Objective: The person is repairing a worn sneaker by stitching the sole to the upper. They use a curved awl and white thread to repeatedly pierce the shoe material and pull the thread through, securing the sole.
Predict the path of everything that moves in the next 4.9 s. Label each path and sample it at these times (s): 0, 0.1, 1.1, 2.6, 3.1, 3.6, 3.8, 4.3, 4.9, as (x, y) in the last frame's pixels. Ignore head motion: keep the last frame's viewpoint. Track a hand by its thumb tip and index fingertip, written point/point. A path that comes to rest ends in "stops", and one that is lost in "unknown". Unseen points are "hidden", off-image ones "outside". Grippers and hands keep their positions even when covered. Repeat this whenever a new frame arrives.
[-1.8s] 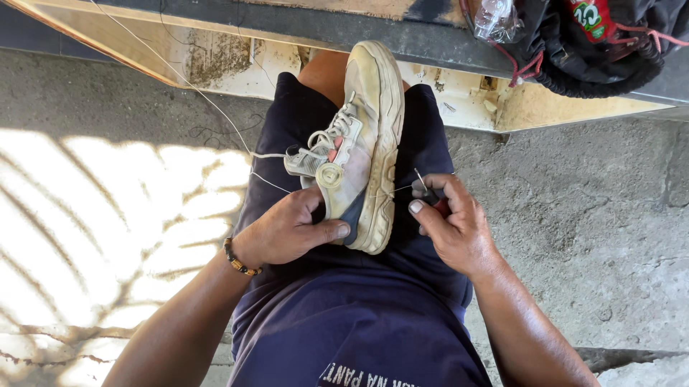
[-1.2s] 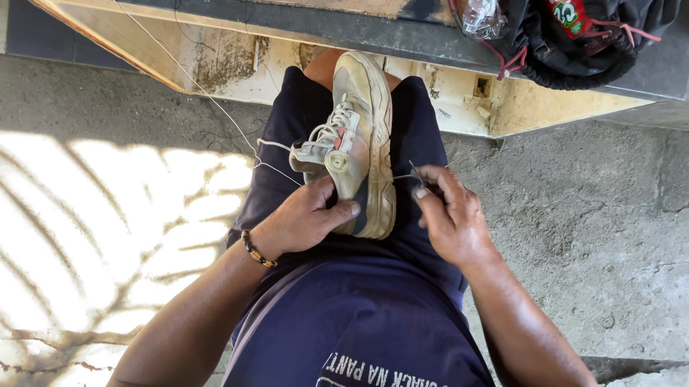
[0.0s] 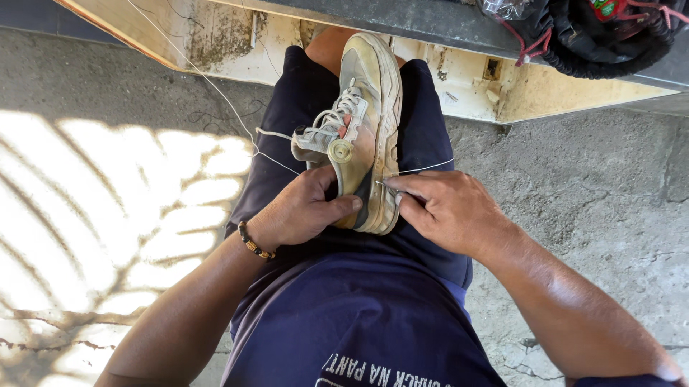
worn white sneaker: (360, 134) (355, 124) (338, 81) (377, 69) (373, 129) (369, 146) (373, 146) (378, 142) (378, 142)
stitching awl: (392, 188) (391, 187) (381, 178) (393, 181) (402, 184) (404, 183) (444, 193) (408, 184) (413, 180)
white thread: (276, 162) (276, 162) (276, 162) (281, 125) (278, 137) (270, 126) (273, 126) (295, 154) (253, 124)
left hand: (356, 199)/(361, 194) (356, 200)/(358, 196) (358, 199)/(355, 194) (332, 174)/(347, 176) (350, 190)/(357, 189) (349, 172)/(333, 183) (344, 172)/(332, 181) (271, 150)/(256, 158) (318, 163)/(323, 153)
right hand: (401, 193)/(387, 180) (398, 193)/(388, 183) (384, 185)/(390, 183) (396, 186)/(406, 175) (390, 194)/(404, 179) (408, 193)/(398, 189) (452, 190)/(433, 187) (407, 193)/(401, 180) (403, 181)/(399, 165)

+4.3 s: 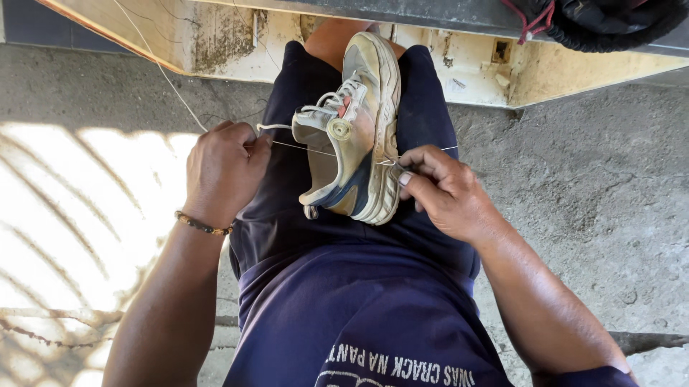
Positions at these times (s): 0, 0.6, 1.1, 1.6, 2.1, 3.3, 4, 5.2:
stitching awl: (405, 170) (408, 166) (425, 177) (469, 166) (491, 152) (426, 149) (504, 145) (453, 183)
white thread: (293, 146) (247, 118) (269, 142) (442, 107) (420, 141) (412, 137) (412, 116) (322, 160)
left hand: (266, 143)/(253, 152) (310, 152)/(315, 142) (366, 169)/(373, 150) (429, 129)/(435, 134) (379, 113)/(378, 120) (372, 115)/(393, 121) (385, 147)/(393, 83) (314, 161)/(310, 165)
right hand: (404, 179)/(398, 166) (399, 167)/(393, 150) (423, 185)/(408, 178) (450, 169)/(434, 164) (456, 148)/(446, 150) (390, 145)/(388, 133) (479, 130)/(500, 79) (452, 170)/(442, 182)

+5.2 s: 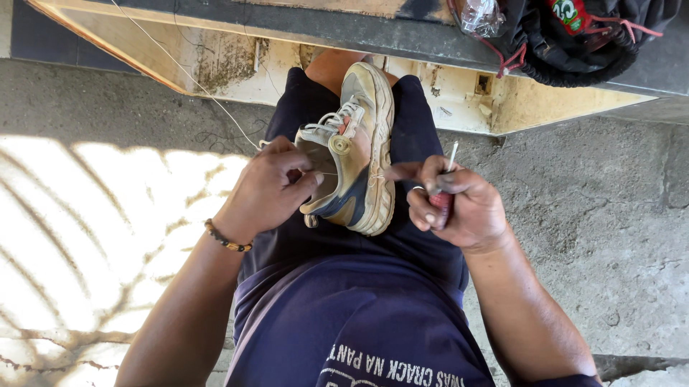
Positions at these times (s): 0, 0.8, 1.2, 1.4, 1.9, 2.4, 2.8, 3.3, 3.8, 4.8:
stitching awl: (442, 196) (439, 202) (404, 187) (402, 185) (400, 185) (464, 174) (401, 197) (393, 197) (385, 195) (370, 188)
white thread: (323, 173) (275, 146) (273, 140) (258, 134) (308, 159) (291, 163) (279, 165) stops
left hand: (314, 176)/(310, 179) (328, 183)/(333, 177) (330, 180)/(320, 180) (317, 171)/(300, 174) (290, 149)/(268, 160) (253, 149)/(242, 146) (361, 193)/(357, 183) (352, 205)/(362, 194) (356, 210)/(356, 205) (353, 209)/(351, 205)
right hand: (441, 184)/(432, 194) (435, 182)/(431, 204) (363, 201)/(403, 191) (363, 197)/(403, 191) (362, 194)/(397, 193) (435, 173)/(453, 153) (402, 205)/(386, 179) (396, 203)/(380, 183) (392, 199)/(386, 198) (374, 193)/(381, 194)

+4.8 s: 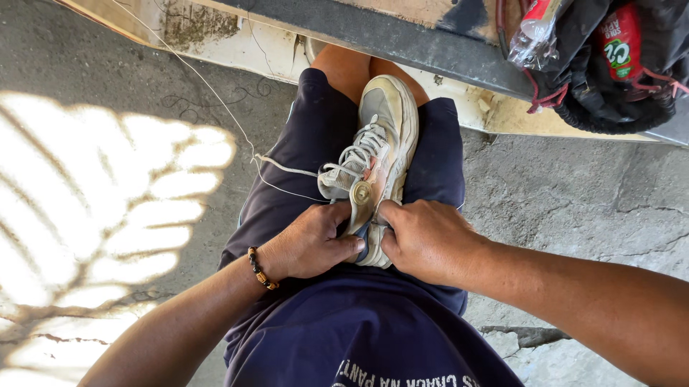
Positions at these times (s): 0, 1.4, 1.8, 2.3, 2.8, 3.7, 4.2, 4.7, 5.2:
worn white sneaker: (377, 167) (376, 169) (376, 177) (377, 180) (373, 177) (370, 175) (373, 180) (377, 187) (387, 202)
stitching awl: (379, 224) (387, 222) (400, 226) (400, 221) (405, 228) (446, 251) (419, 237) (422, 228) (425, 231)
white thread: (282, 190) (282, 190) (270, 187) (265, 198) (277, 182) (281, 192) (328, 198) (321, 200) (286, 198)
left hand: (358, 243)/(355, 235) (365, 244)/(361, 231) (345, 220)/(337, 219) (355, 235)/(363, 225) (355, 222)/(367, 213) (361, 214)/(349, 217) (310, 192)/(293, 197) (293, 183)/(291, 168) (344, 222)/(349, 208)
right hand: (384, 233)/(390, 230) (389, 235)/(387, 217) (394, 241)/(397, 225) (403, 232)/(409, 217) (399, 240)/(408, 224) (454, 244)/(436, 239) (393, 244)/(404, 223) (417, 231)/(416, 214) (412, 234)/(411, 217)

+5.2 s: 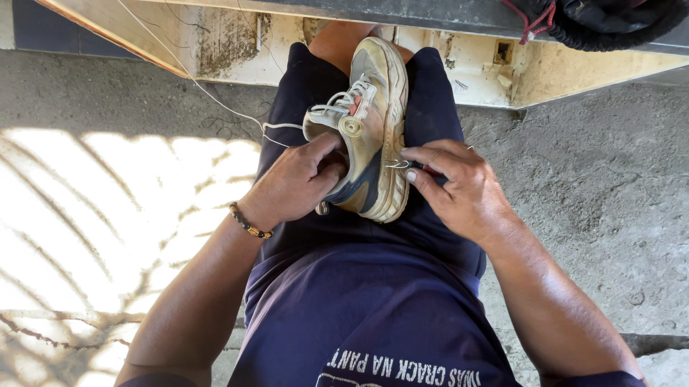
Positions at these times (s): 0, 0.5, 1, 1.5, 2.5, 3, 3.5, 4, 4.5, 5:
worn white sneaker: (366, 129) (383, 164) (383, 164) (383, 164) (383, 164) (383, 164) (365, 128) stops
stitching awl: (418, 166) (431, 175) (478, 177) (513, 155) (585, 184) (469, 162) (422, 167) (418, 168) (411, 176) (409, 173)
white thread: (276, 142) (413, 167) (459, 126) (427, 151) (466, 138) (418, 191) (395, 166) (277, 118) (315, 153) (318, 147)
left hand: (338, 168)/(342, 155) (343, 147)/(345, 139) (443, 135)/(448, 133) (394, 123)/(398, 136) (404, 130)/(406, 134) (361, 148)/(360, 127) (342, 149)/(320, 175) (341, 162)/(344, 159) (328, 157)/(306, 158) (297, 138)/(275, 147)
right hand: (405, 171)/(401, 152) (429, 180)/(412, 179) (447, 176)/(444, 167) (482, 150)/(465, 146) (536, 181)/(526, 160) (451, 153)/(448, 129) (407, 178)/(403, 179) (389, 175)/(414, 163) (371, 183)/(405, 177) (370, 183)/(407, 180)

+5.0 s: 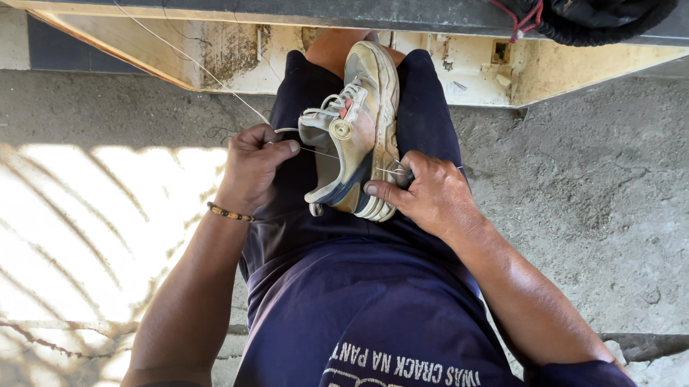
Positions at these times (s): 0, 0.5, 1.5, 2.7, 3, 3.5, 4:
worn white sneaker: (358, 131) (359, 132) (361, 132) (371, 132) stops
stitching awl: (406, 174) (422, 174) (399, 194) (388, 186) (383, 182) (381, 184) (372, 183)
white thread: (317, 152) (319, 149) (283, 124) stops
left hand: (296, 143)/(275, 152) (304, 141)/(291, 136) (361, 197)/(369, 186) (359, 200)/(359, 197) (356, 200)/(356, 197) stops
right hand: (368, 185)/(404, 182) (385, 183)/(403, 170) (399, 200)/(385, 177) (392, 196)/(396, 190) (388, 192)/(397, 187) (385, 194)/(391, 185) (380, 197)/(384, 185)

